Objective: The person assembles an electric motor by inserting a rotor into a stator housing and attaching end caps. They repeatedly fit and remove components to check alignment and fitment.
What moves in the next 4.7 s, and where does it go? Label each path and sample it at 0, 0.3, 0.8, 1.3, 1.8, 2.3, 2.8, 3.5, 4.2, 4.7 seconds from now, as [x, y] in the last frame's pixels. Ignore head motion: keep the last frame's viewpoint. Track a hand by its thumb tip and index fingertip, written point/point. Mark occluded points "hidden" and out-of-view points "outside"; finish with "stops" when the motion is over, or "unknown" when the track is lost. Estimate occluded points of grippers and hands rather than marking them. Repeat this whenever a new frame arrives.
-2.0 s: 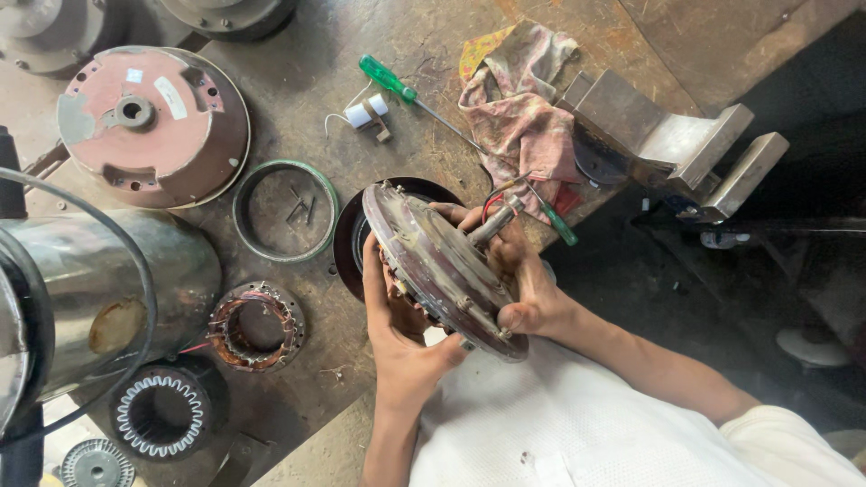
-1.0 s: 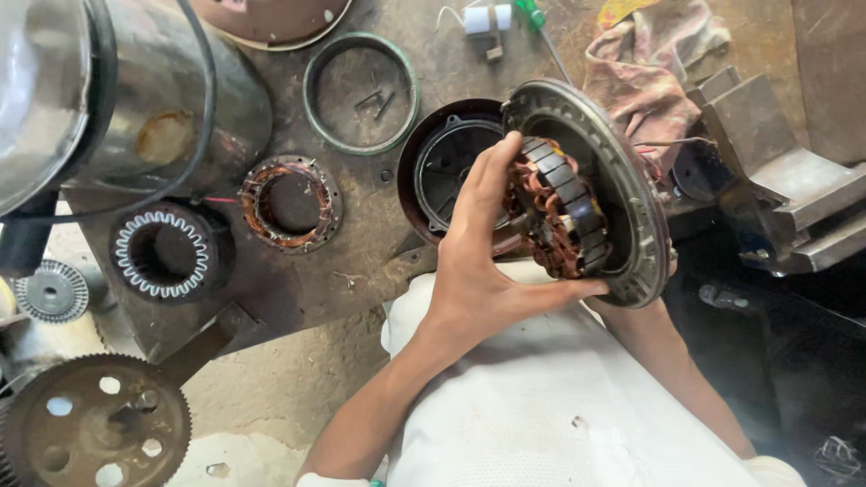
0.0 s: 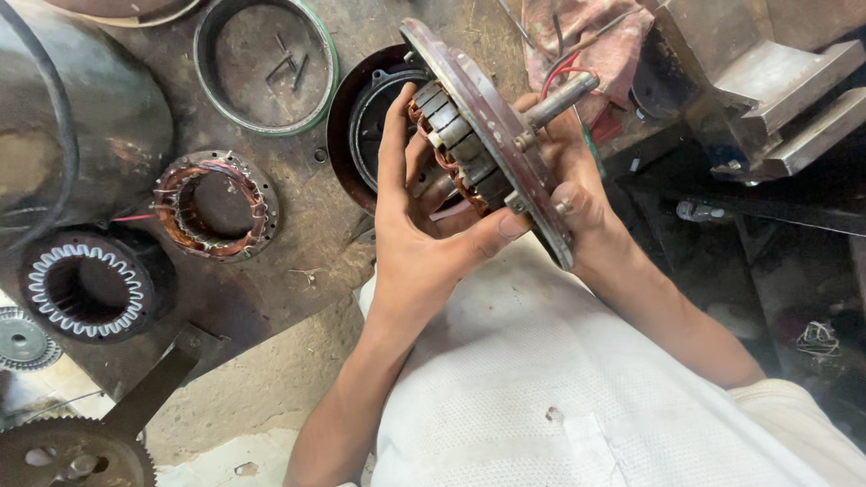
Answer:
round ribbed motor cover, grey inside and maroon outside: [487, 141] [483, 142] [480, 136] [467, 125] [499, 61] outside outside outside stops
copper-wound motor core with shaft and wires: [463, 152] [456, 154] [454, 148] [440, 142] [439, 116] [436, 133] [383, 196] [572, 160] [433, 128] [553, 90]
grey metal end cap with dark inside and lugs: [390, 130] [390, 130] [390, 130] [390, 130] [390, 130] [390, 130] [390, 130] [390, 130] [390, 130] [419, 128]
left hand: [518, 222]/[407, 90] [508, 226]/[402, 89] [507, 216]/[398, 84] [498, 197]/[387, 81] [483, 152]/[373, 64] [466, 165]/[373, 106] [300, 232]/[352, 178] [378, 206]/[369, 133] [377, 186]/[333, 146] [389, 144]/[354, 89]
right hand: [573, 200]/[511, 111] [564, 203]/[497, 123] [559, 190]/[489, 114] [547, 172]/[484, 106] [580, 86]/[495, 67] outside [624, 44]/[592, 44] [682, 100]/[614, 110] [458, 98]/[461, 95] [626, 22]/[562, 33]

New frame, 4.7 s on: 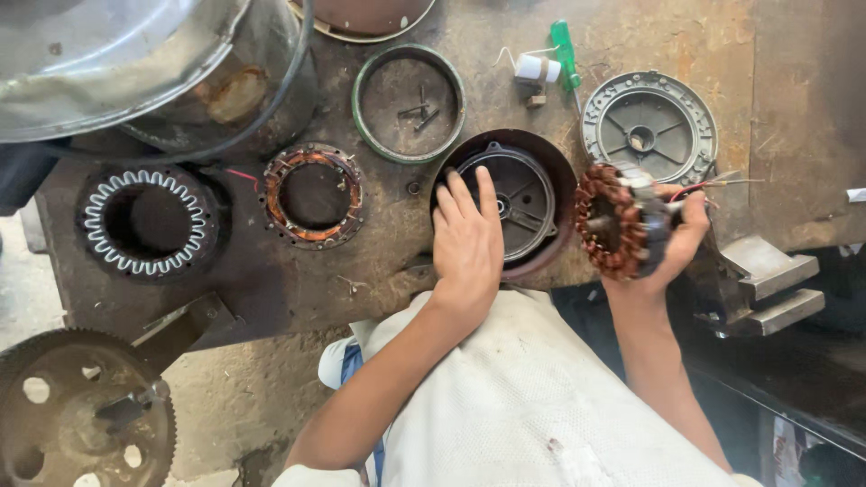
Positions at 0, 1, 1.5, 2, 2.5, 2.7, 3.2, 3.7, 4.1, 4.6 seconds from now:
copper-wound motor core with shaft and wires: [622, 221] [594, 236] [618, 214] [625, 210] [621, 203] [627, 207] [644, 219] [661, 232] [610, 234] [589, 236]
grey metal end cap with dark inside and lugs: [503, 206] [529, 214] [580, 214] [583, 204] [592, 200] [635, 204] [624, 228] [604, 230] [574, 237] [562, 239]
left hand: [473, 208]/[471, 158] [508, 250]/[494, 201] [592, 288]/[560, 196] [581, 269]/[562, 185] [596, 281]/[568, 188] [627, 314]/[587, 179] [632, 335]/[594, 140] [630, 340]/[571, 141] [612, 348]/[544, 153] [605, 343]/[547, 150]
right hand: [691, 198]/[645, 187] [672, 217]/[644, 219] [693, 198]/[658, 207] [695, 190]/[662, 198] [688, 188]/[661, 192] [661, 185]/[628, 173] [625, 195]/[604, 197] [643, 188]/[635, 196] [606, 204]/[633, 198] [645, 196]/[619, 210]

